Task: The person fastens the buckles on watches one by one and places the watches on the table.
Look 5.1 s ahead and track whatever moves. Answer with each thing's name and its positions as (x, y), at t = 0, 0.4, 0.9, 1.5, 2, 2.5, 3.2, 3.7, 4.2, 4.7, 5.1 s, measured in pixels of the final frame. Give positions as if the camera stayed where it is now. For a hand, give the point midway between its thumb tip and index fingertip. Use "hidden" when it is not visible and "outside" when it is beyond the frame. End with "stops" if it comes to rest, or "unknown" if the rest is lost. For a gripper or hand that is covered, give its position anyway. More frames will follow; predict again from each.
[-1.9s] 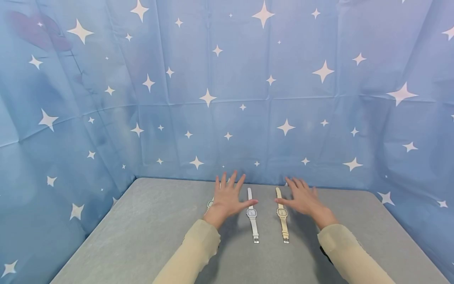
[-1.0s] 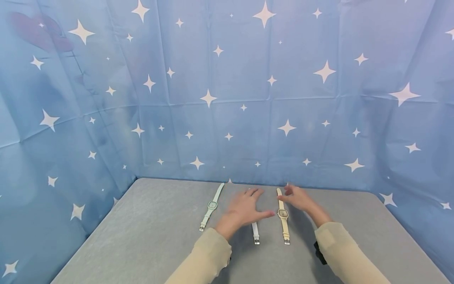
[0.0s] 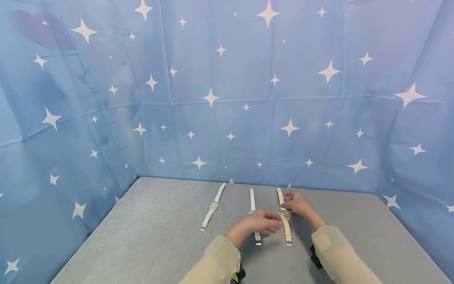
cream yellow wristwatch: (284, 215) (284, 215) (283, 215) (283, 213) (283, 210) (280, 205) (275, 202) (268, 203) stops
left hand: (288, 224) (289, 225) (289, 226) (288, 226) (286, 225) (279, 214) (273, 212) (271, 209) (268, 207) (262, 204) (260, 201)
right hand: (291, 201) (290, 201) (290, 200) (291, 198) (291, 194) (289, 189) (285, 186) (280, 187) stops

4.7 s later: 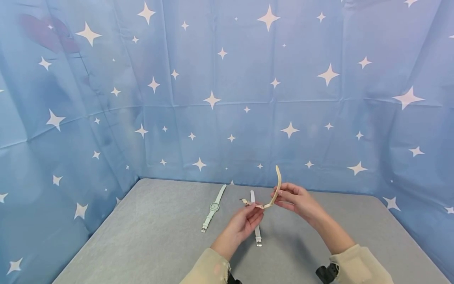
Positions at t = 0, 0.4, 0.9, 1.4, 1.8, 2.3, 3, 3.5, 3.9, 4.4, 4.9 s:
left hand: (263, 205) (260, 202) (249, 194) (251, 199) (252, 200) (251, 198) (248, 194) stops

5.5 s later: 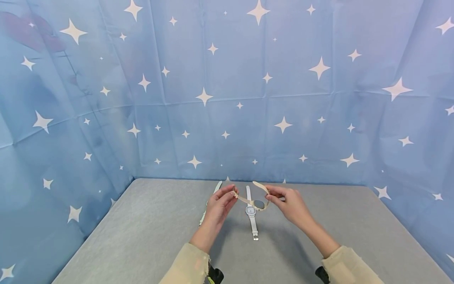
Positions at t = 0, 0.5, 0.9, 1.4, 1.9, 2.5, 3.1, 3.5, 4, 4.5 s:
left hand: (240, 189) (241, 190) (242, 191) (244, 191) (246, 193) (251, 195) stops
right hand: (271, 193) (270, 194) (270, 195) (269, 196) (269, 198) (268, 200) (266, 200) (266, 200) (266, 201) (262, 198)

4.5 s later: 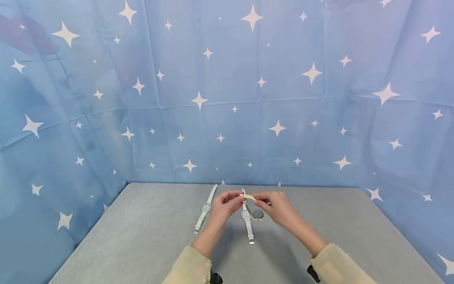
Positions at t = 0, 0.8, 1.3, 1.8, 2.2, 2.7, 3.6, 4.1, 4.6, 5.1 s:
left hand: (248, 195) (247, 196) (250, 200) (249, 200) (248, 199) (247, 196) (244, 196) (249, 195) (257, 204) (259, 205)
right hand: (257, 201) (253, 202) (250, 203) (256, 208) (257, 208) (259, 208) (261, 210) (263, 206) (261, 206) (260, 204)

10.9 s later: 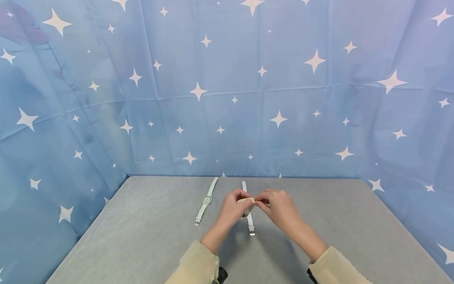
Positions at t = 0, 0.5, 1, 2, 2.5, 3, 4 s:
right hand: (260, 204) (260, 201) (262, 197) (256, 187) (259, 190) (261, 192) (260, 197)

